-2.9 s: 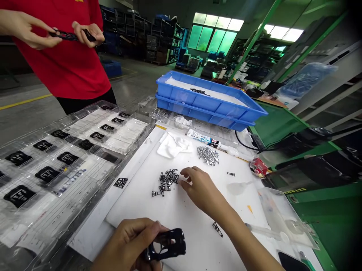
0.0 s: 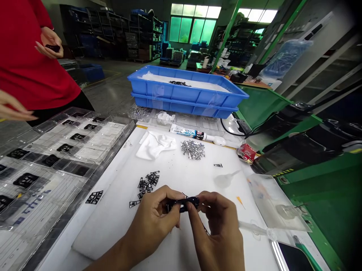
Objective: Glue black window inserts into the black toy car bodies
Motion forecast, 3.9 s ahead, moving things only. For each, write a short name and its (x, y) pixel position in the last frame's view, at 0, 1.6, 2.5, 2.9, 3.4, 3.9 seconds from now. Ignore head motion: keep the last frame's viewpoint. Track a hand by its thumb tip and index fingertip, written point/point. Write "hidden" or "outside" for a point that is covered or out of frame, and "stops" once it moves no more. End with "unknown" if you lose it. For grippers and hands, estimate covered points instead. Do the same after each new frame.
black toy car body: (184, 204) (190, 234) (188, 217) (188, 217) (190, 223) (178, 201)
left hand: (182, 203)/(186, 202) (176, 235)/(180, 230) (184, 231)/(186, 192) (184, 223)/(188, 198) (184, 230)/(186, 204) (174, 197)/(177, 174)
right hand: (193, 204)/(202, 196) (199, 238)/(203, 238) (199, 230)/(202, 235) (198, 224)/(203, 233) (202, 227)/(207, 236) (218, 251)/outside

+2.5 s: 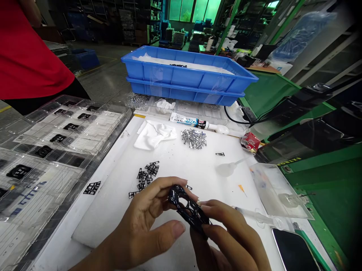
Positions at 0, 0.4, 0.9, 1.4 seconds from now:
black toy car body: (188, 209) (189, 210) (191, 215) (177, 193)
left hand: (184, 224)/(186, 184) (184, 217)/(189, 189) (185, 223)/(186, 196) (173, 188)/(177, 165)
right hand: (201, 221)/(204, 228) (200, 216)/(205, 225) (203, 218)/(209, 229) (220, 244)/outside

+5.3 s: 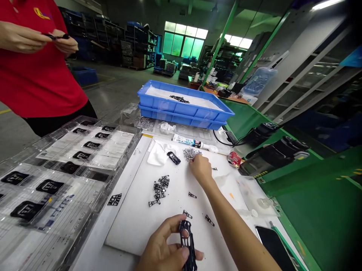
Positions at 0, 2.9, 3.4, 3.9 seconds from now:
translucent squeeze bottle: (221, 181) (221, 181) (223, 180) (248, 229)
right hand: (187, 161)/(193, 159) (197, 232)/(197, 236) (221, 184)/(224, 176) (264, 216)/(274, 241)

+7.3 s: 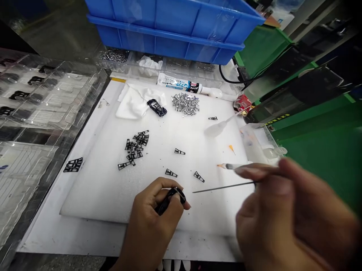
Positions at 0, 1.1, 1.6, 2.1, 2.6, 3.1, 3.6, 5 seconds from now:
black toy car body: (170, 200) (168, 199) (169, 199) (169, 198) (169, 195) (173, 188) (178, 187) (176, 185)
thin metal rod: (232, 186) (217, 187) (340, 149) (293, 149) stops
glue syringe with orange tip: (236, 167) (236, 167) (236, 167) (236, 167) (244, 163) (255, 164) (230, 174) (233, 180)
left hand: (182, 190)/(185, 195) (183, 188)/(183, 192) (185, 188)/(181, 192) (180, 184)/(180, 192) (179, 184)/(179, 189) (170, 176)/(177, 163) (172, 178)/(176, 161) (171, 177)/(174, 160)
right hand: (267, 189)/(284, 159) (231, 186)/(237, 167) outside (242, 206)/(229, 196) (248, 164)/(244, 159) (338, 124)/(258, 159) (252, 147)/(224, 168) (252, 152)/(226, 180)

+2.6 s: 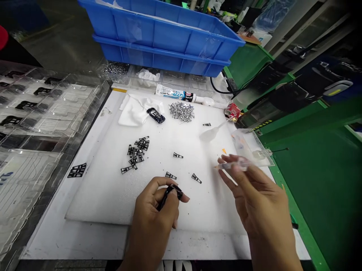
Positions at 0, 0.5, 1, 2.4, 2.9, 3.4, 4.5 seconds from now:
black toy car body: (170, 196) (173, 189) (177, 188) (175, 186) (174, 185) (178, 188) (177, 187)
glue syringe with orange tip: (235, 165) (241, 163) (223, 173) (225, 178) (241, 181) (261, 183) (234, 185)
left hand: (178, 185)/(179, 190) (170, 178)/(176, 166) (171, 180)/(175, 164) (171, 179)/(173, 163) (169, 178)/(171, 163) (170, 182)/(175, 163) (170, 182)/(174, 162)
right hand: (237, 165)/(233, 160) (287, 131)/(238, 158) (236, 149)/(215, 167) (237, 153)/(217, 177) unknown

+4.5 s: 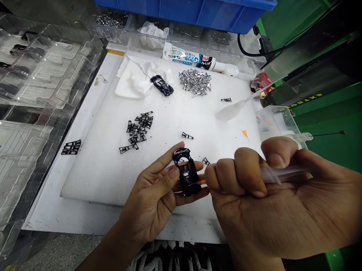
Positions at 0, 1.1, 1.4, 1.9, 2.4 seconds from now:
black window insert: (206, 162) (206, 162) (209, 161) (188, 172) (184, 170)
glue syringe with orange tip: (269, 175) (272, 147) stops
left hand: (177, 167)/(184, 143) (169, 162)/(176, 143) (171, 161)/(173, 140) (177, 164)/(177, 142) (179, 166)/(179, 144)
right hand: (303, 143)/(276, 169) (256, 173)/(264, 155) (219, 173)/(214, 165) (205, 183)/(194, 174) (205, 187)/(189, 175)

